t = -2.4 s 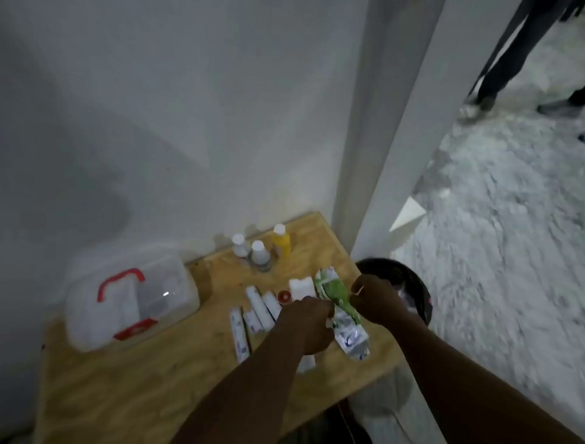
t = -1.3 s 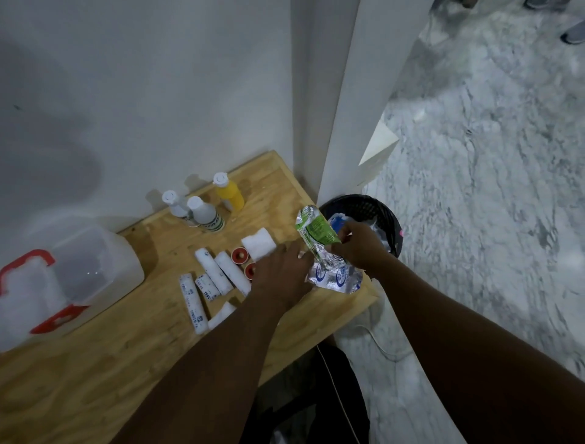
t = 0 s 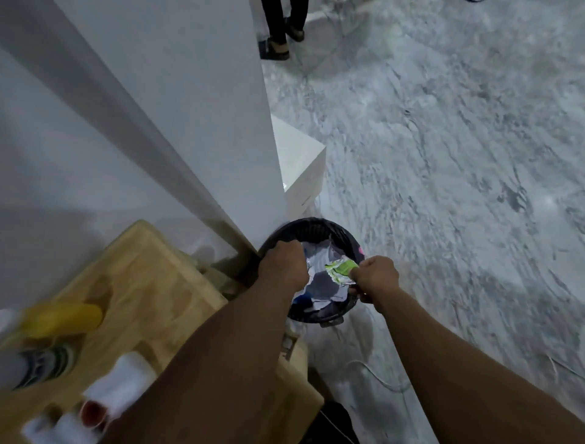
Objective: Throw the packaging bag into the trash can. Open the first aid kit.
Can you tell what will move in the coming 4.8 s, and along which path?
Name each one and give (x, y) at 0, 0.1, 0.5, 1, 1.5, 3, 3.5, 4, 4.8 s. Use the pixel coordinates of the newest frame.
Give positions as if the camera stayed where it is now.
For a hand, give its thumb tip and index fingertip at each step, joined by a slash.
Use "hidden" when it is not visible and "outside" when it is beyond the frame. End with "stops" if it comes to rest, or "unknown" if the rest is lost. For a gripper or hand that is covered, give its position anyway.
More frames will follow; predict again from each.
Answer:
green foil packaging bag: (341, 270) (336, 277) (325, 275) (322, 268) (305, 292) hidden hidden hidden hidden
silver and blue packaging bag: (304, 277) (295, 247) (297, 245) (295, 243) (298, 252) hidden hidden hidden hidden
left hand: (299, 271)/(294, 257) (299, 274)/(298, 262) (298, 272)/(299, 263) (302, 270)/(298, 261) (295, 266)/(288, 259) outside outside outside outside
right hand: (357, 277)/(361, 272) (349, 281)/(353, 276) (336, 277)/(340, 275) (329, 269)/(336, 269) (318, 254)/(320, 259) unknown

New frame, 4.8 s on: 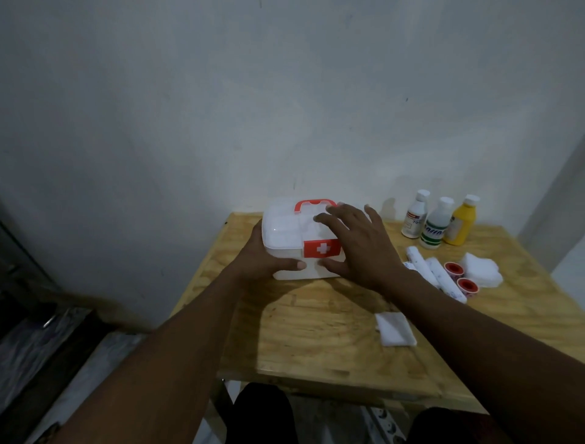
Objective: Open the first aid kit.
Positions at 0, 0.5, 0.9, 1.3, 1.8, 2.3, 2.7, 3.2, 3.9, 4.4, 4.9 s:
white first aid box with red latch: (313, 241) (319, 241) (319, 241) (319, 242) (316, 243) (316, 247) (316, 248) (317, 251) (314, 258) stops
left hand: (306, 265)/(289, 221) (304, 265)/(283, 218) (304, 264)/(272, 218) (301, 263)/(268, 217) (301, 269)/(279, 220) (292, 274)/(279, 217) (288, 277)/(281, 220) (287, 281)/(280, 223) (284, 290)/(279, 227) stops
right hand: (318, 262)/(320, 218) (344, 227)/(359, 240) (332, 228)/(327, 249) (331, 229)/(335, 239) (340, 213)/(337, 234) (335, 176)/(339, 172) (357, 172)/(355, 163) (341, 193)/(354, 185) (338, 212)/(345, 218) (338, 211)/(346, 222) (340, 209)/(350, 227)

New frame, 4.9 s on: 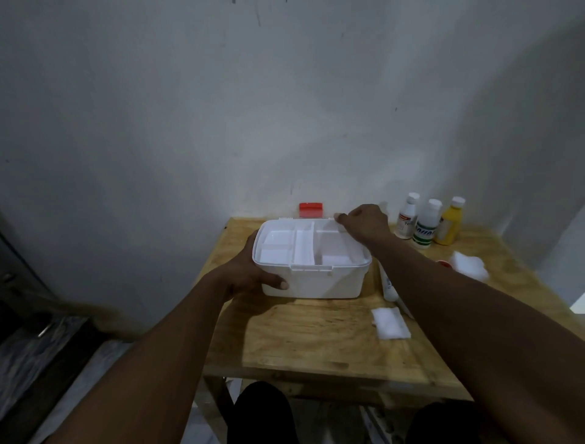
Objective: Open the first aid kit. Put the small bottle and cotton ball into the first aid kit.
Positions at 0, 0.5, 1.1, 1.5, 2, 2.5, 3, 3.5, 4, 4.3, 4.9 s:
left hand: (285, 292)/(279, 229) (292, 273)/(286, 227) (358, 274)/(340, 209) (382, 272)/(365, 217) (381, 264)/(364, 222) (383, 256)/(366, 220) stops
right hand: (336, 212)/(346, 229) (360, 225)/(353, 219) (393, 222)/(388, 222) (445, 232)/(438, 235) (444, 254)/(442, 260) (441, 255)/(439, 258) (414, 259)/(413, 262) (414, 291)/(410, 283) (415, 293)/(417, 286) (443, 256)/(449, 258) (449, 287)/(455, 273)

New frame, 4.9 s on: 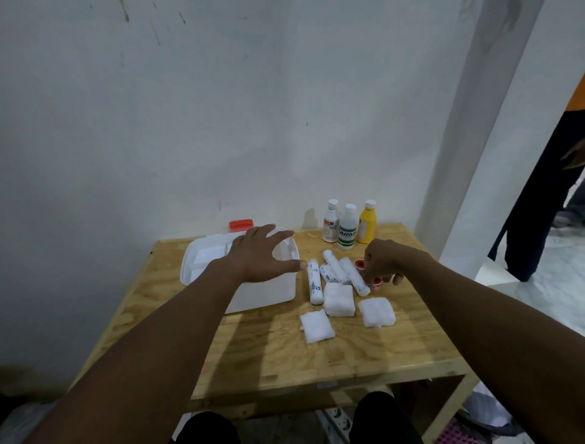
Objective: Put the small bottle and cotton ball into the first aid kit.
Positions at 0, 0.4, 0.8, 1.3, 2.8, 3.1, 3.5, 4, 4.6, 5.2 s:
white first aid box with red latch: (239, 271) (239, 271) (241, 272) (238, 274) (252, 267) (248, 269) (248, 269) (256, 266) stops
small red and white roll: (376, 282) (371, 269) (304, 229) (221, 249) (242, 253) stops
small red and white roll: (361, 265) (361, 265) (361, 265) hidden (317, 217) (235, 234) (239, 239) (248, 239) stops
thick white cotton pad: (339, 299) (339, 299) (339, 299) (339, 299) (339, 299) (339, 299) (339, 299) (339, 299) (339, 299) (335, 276)
left hand: (304, 263)/(290, 230) (290, 269)/(269, 226) (231, 290)/(217, 231) (223, 299)/(209, 245) (237, 293)/(221, 240) (238, 291)/(221, 240) (237, 293)/(219, 239) (241, 295)/(223, 247) (240, 299)/(226, 263) (240, 298)/(227, 265)
right hand: (367, 283)/(373, 269) (360, 266)/(369, 258) (302, 236)/(306, 228) (222, 251)/(222, 240) (313, 221)/(318, 214) (232, 237)/(237, 227) (237, 236)/(244, 233) (267, 227)/(264, 227) (331, 288)/(336, 282) (333, 264)/(331, 263)

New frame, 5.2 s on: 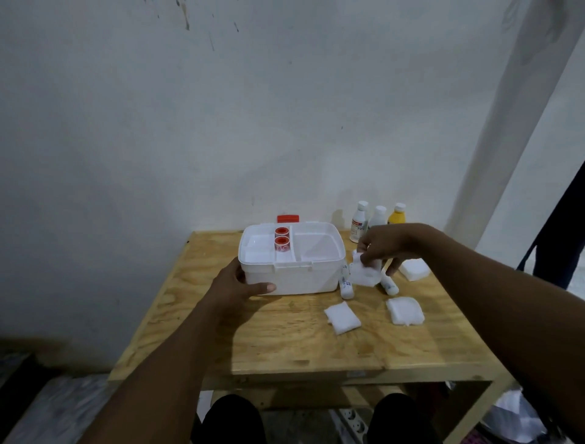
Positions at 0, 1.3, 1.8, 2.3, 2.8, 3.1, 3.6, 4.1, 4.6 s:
thick white cotton pad: (365, 273) (260, 236) (257, 235) (266, 237) stops
flat white cotton pad: (343, 318) (343, 318) (343, 318) (343, 318) (338, 306) (279, 222) (258, 229) (256, 232) (267, 228)
left hand: (274, 287)/(261, 256) (274, 287)/(257, 254) (272, 288)/(257, 255) (277, 288)/(260, 257) (278, 288)/(261, 258) (277, 290)/(260, 258) (277, 289)/(257, 256) (276, 287)/(259, 256) (286, 288)/(266, 256)
right hand: (364, 261)/(362, 260) (263, 236)/(255, 234) (269, 234)/(255, 230) (346, 294)/(338, 296) (337, 310)/(338, 298) (278, 222)/(282, 215) (263, 229)/(257, 220) (263, 235)/(253, 236) (373, 252)/(369, 253)

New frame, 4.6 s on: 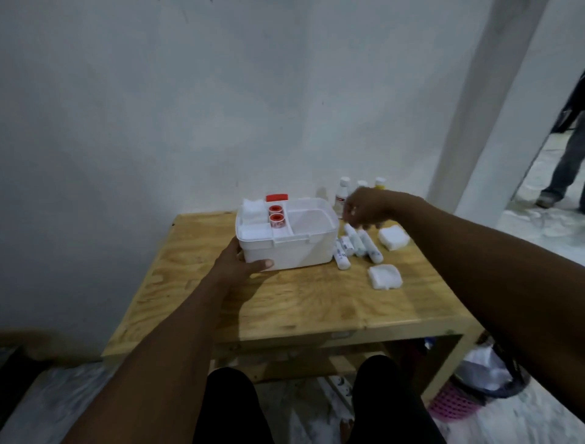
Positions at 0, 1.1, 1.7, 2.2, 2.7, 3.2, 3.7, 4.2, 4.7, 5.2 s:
white cotton pad: (385, 276) (278, 208) (257, 231) (256, 230) (256, 230) hidden hidden hidden hidden hidden
fluffy white cotton pad: (394, 237) (394, 237) (394, 237) (382, 212) (369, 187) (256, 225) (255, 229) (254, 222) stops
right hand: (355, 223)/(352, 225) (276, 203)/(276, 198) (257, 228)/(253, 230) (377, 227)/(385, 221) (367, 191)/(371, 183) (247, 218)/(258, 216) (256, 226)/(250, 225) (350, 205)/(354, 215) (346, 242)/(352, 241) (349, 250)/(352, 242)

